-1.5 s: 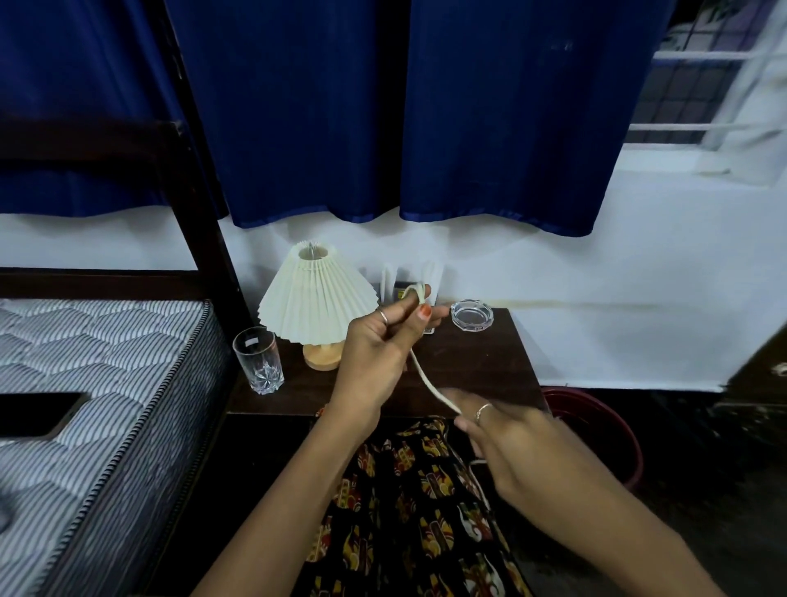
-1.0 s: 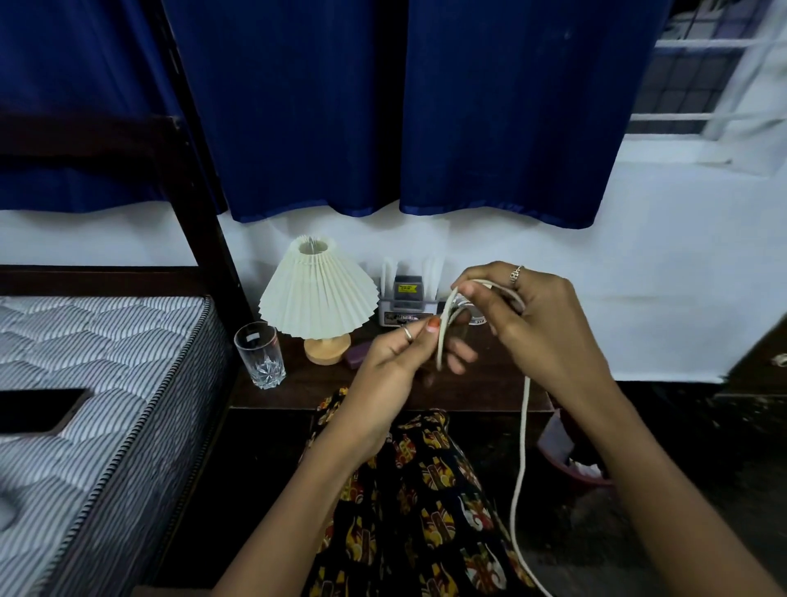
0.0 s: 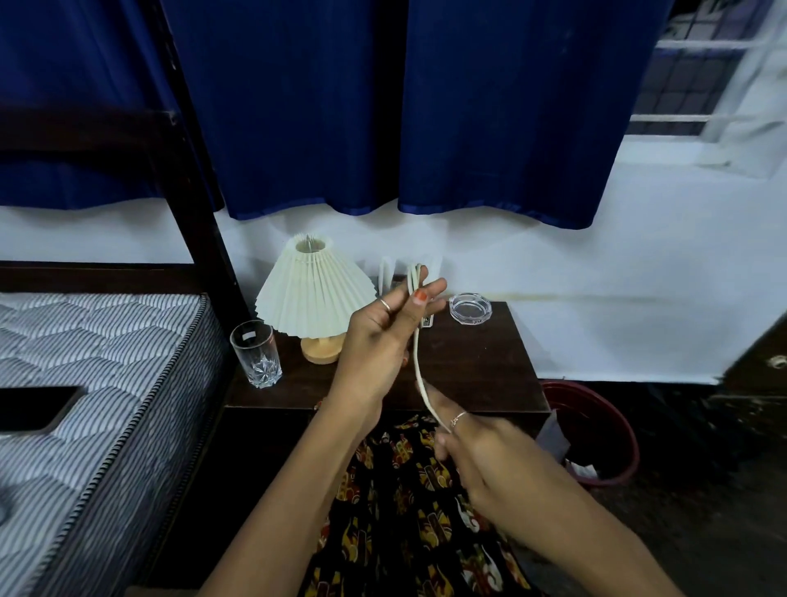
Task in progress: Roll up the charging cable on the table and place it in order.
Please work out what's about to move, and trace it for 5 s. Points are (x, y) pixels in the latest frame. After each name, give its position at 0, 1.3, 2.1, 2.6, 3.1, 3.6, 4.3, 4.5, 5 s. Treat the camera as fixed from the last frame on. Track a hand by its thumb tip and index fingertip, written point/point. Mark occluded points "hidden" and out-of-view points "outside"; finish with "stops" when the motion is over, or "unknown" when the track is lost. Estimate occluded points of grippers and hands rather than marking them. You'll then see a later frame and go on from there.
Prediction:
white charging cable: (417, 308) (441, 323) (447, 347) (448, 363) (460, 357) (446, 356) (439, 355) (441, 358) (445, 365)
left hand: (425, 291)/(444, 273) (426, 311)/(461, 302) (443, 341)/(465, 366) (440, 348)/(462, 362) (445, 334)/(480, 349) (429, 332)/(452, 340) (424, 329)/(437, 339) (427, 329)/(442, 339) (432, 336)/(454, 350)
right hand: (436, 434)/(403, 371) (451, 354)/(431, 371) (452, 364)/(453, 378) (463, 324)/(439, 323) (467, 336)/(457, 327) (470, 343)/(455, 340) (454, 356)/(442, 340) (455, 356)/(447, 340) (461, 365)/(458, 354)

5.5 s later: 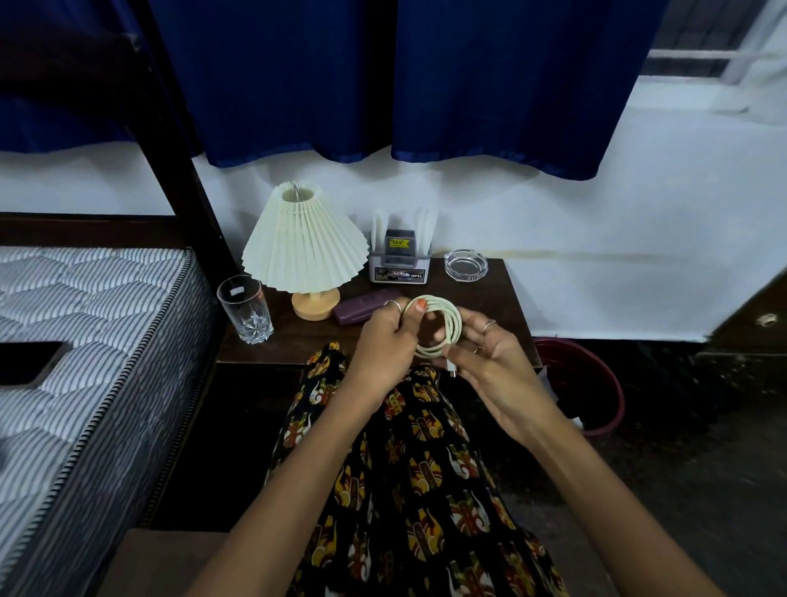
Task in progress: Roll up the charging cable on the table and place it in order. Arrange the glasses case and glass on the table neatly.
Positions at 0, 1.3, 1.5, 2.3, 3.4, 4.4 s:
white charging cable: (433, 326) (474, 307) stops
table lamp with pleated shade: (305, 246) (305, 246) (305, 246) (305, 246) (310, 253) (298, 225)
left hand: (418, 298)/(434, 310) (467, 303)/(462, 308) (465, 302)/(458, 299) (448, 302)/(439, 300) (316, 324)/(310, 324) (293, 298)/(293, 292)
right hand: (438, 346)/(435, 309) (490, 304)/(487, 302) (488, 302)/(485, 298) (479, 298)/(484, 300) (327, 311)/(337, 297) (320, 278)/(326, 279)

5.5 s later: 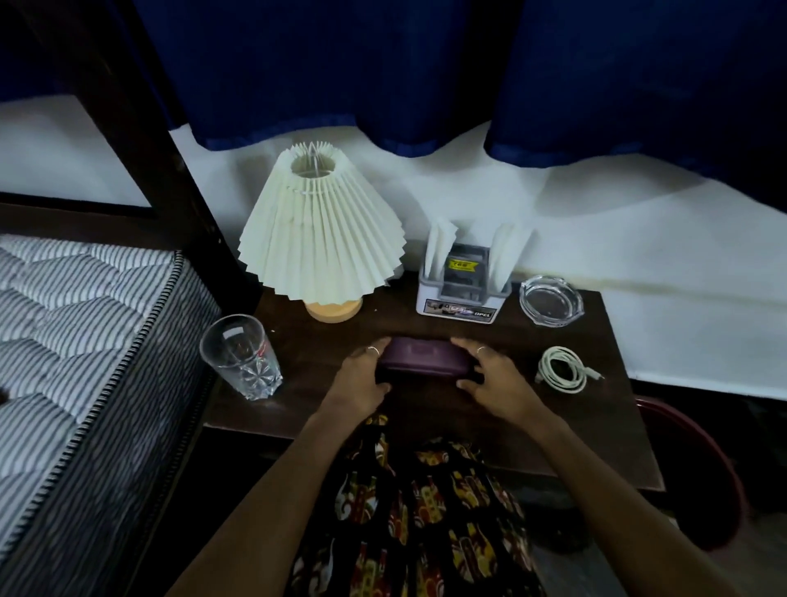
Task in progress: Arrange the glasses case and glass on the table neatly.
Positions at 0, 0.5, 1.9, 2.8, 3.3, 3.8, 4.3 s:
crumpled white paper scrap: (396, 272) (396, 272) (396, 272) (398, 276) (615, 394) (684, 479) hidden
left hand: (388, 386)/(385, 333) (387, 378)/(390, 342) (387, 390)/(357, 338) (381, 408)/(358, 357) (415, 416)/(384, 391) (407, 435)/(392, 384) (366, 441)/(345, 405)
right hand: (455, 387)/(449, 339) (467, 387)/(466, 358) (446, 320)/(442, 318) (387, 291)/(380, 286) (612, 403)/(601, 392) (684, 472)/(697, 461) (519, 363)/(507, 351)

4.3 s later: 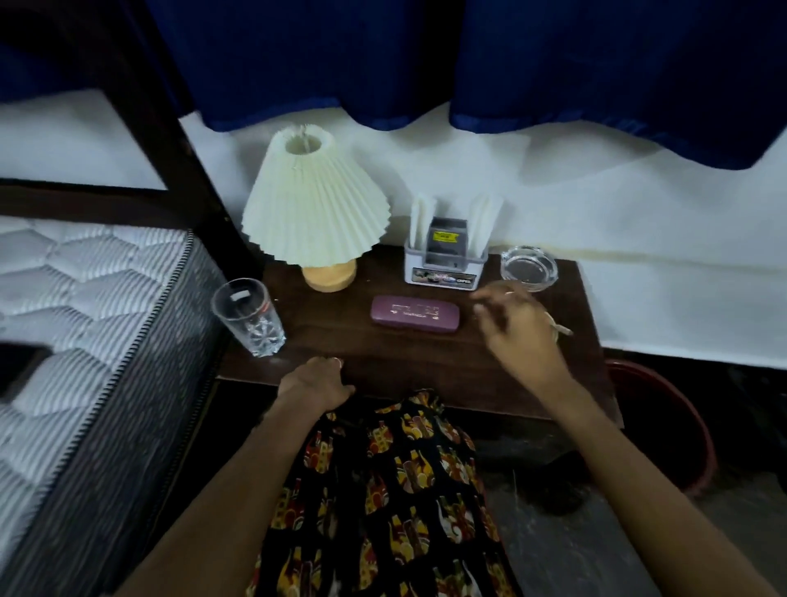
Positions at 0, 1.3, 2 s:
clear drinking glass: (250, 318) (394, 335) (545, 236)
left hand: (356, 388)/(339, 361) (315, 388)/(310, 374) (380, 370)/(376, 349)
right hand: (481, 309)/(472, 299) (382, 359)/(387, 295) (527, 240)/(561, 200)

